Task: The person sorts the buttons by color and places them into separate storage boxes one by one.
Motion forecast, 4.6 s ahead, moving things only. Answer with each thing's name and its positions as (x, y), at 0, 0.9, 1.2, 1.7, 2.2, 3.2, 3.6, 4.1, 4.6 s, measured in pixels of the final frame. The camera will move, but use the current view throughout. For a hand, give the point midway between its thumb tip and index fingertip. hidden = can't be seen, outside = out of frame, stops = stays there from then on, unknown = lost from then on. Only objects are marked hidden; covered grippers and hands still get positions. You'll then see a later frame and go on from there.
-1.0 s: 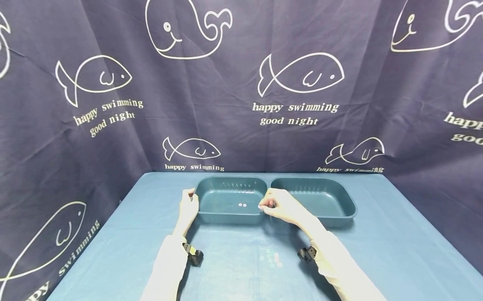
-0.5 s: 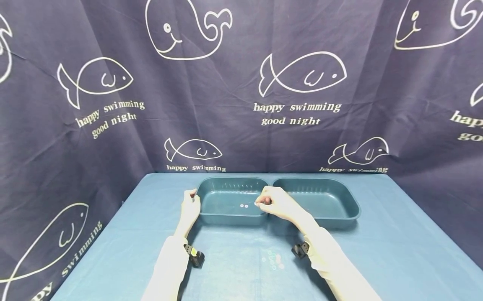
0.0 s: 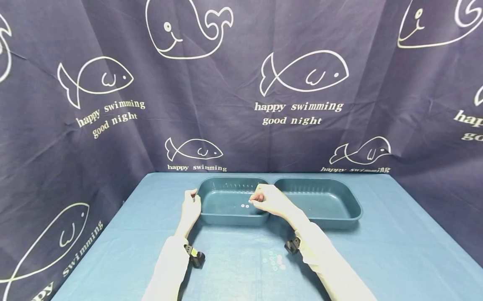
small pink button: (251, 201) (244, 202) (244, 205) (243, 210) stops
right hand: (255, 203) (248, 203) (248, 203) (250, 204) (250, 204) (263, 207) (271, 214) (278, 223) (282, 231)

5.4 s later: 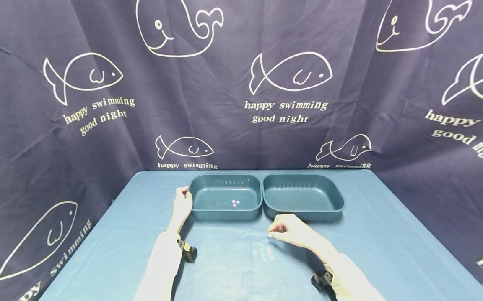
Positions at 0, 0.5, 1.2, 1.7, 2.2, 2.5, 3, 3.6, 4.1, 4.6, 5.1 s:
small pink button: (269, 248) (269, 248) (269, 248) (270, 248) (269, 248) (267, 246) (267, 240) (268, 232) (266, 222) (259, 212) (253, 206)
right hand: (273, 235) (275, 245) (274, 252) (275, 252) (274, 251) (273, 249) (272, 242) (274, 235) (271, 225) (263, 215) (257, 207)

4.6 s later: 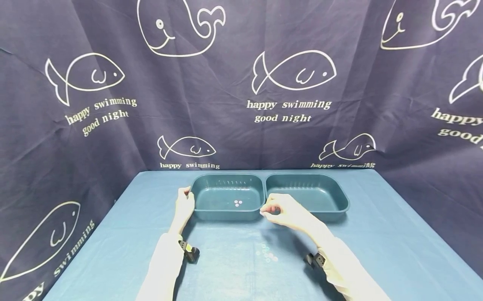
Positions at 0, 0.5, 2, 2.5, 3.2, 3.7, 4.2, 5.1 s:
small pink button: (262, 212) (256, 206) (245, 198) (244, 197) (242, 198) (243, 204) stops
right hand: (266, 216) (260, 208) (249, 199) (248, 199) (247, 199) (248, 199) (248, 199) (256, 208)

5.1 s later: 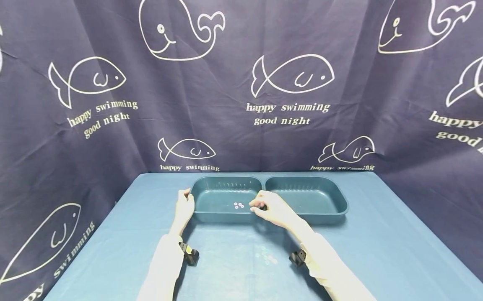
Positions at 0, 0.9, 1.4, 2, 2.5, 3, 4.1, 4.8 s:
right hand: (255, 210) (266, 223) (271, 229) (272, 239) (275, 246) (277, 256) unknown

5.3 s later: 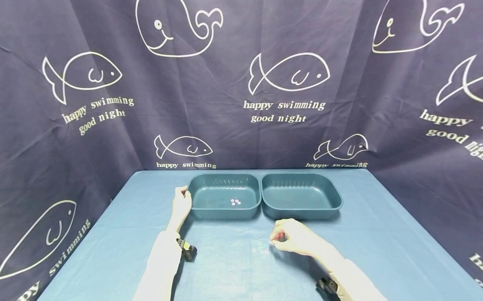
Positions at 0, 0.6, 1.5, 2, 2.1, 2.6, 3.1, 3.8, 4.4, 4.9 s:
small pink button: (271, 242) (267, 226) (259, 212) (255, 206) (254, 205) (248, 201) (245, 199) stops
right hand: (277, 245) (274, 229) (264, 215) (259, 208) (258, 207) (253, 203) (250, 201) (251, 198) stops

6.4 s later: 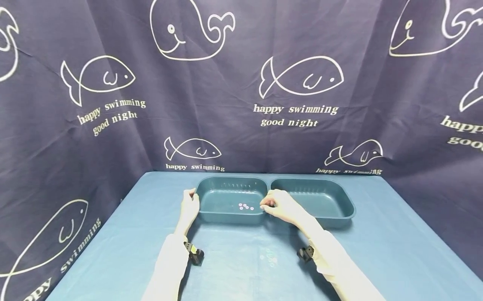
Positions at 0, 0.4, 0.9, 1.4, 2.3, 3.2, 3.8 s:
right hand: (266, 208) (271, 215) (279, 223) (283, 233) (282, 246) (282, 258) unknown

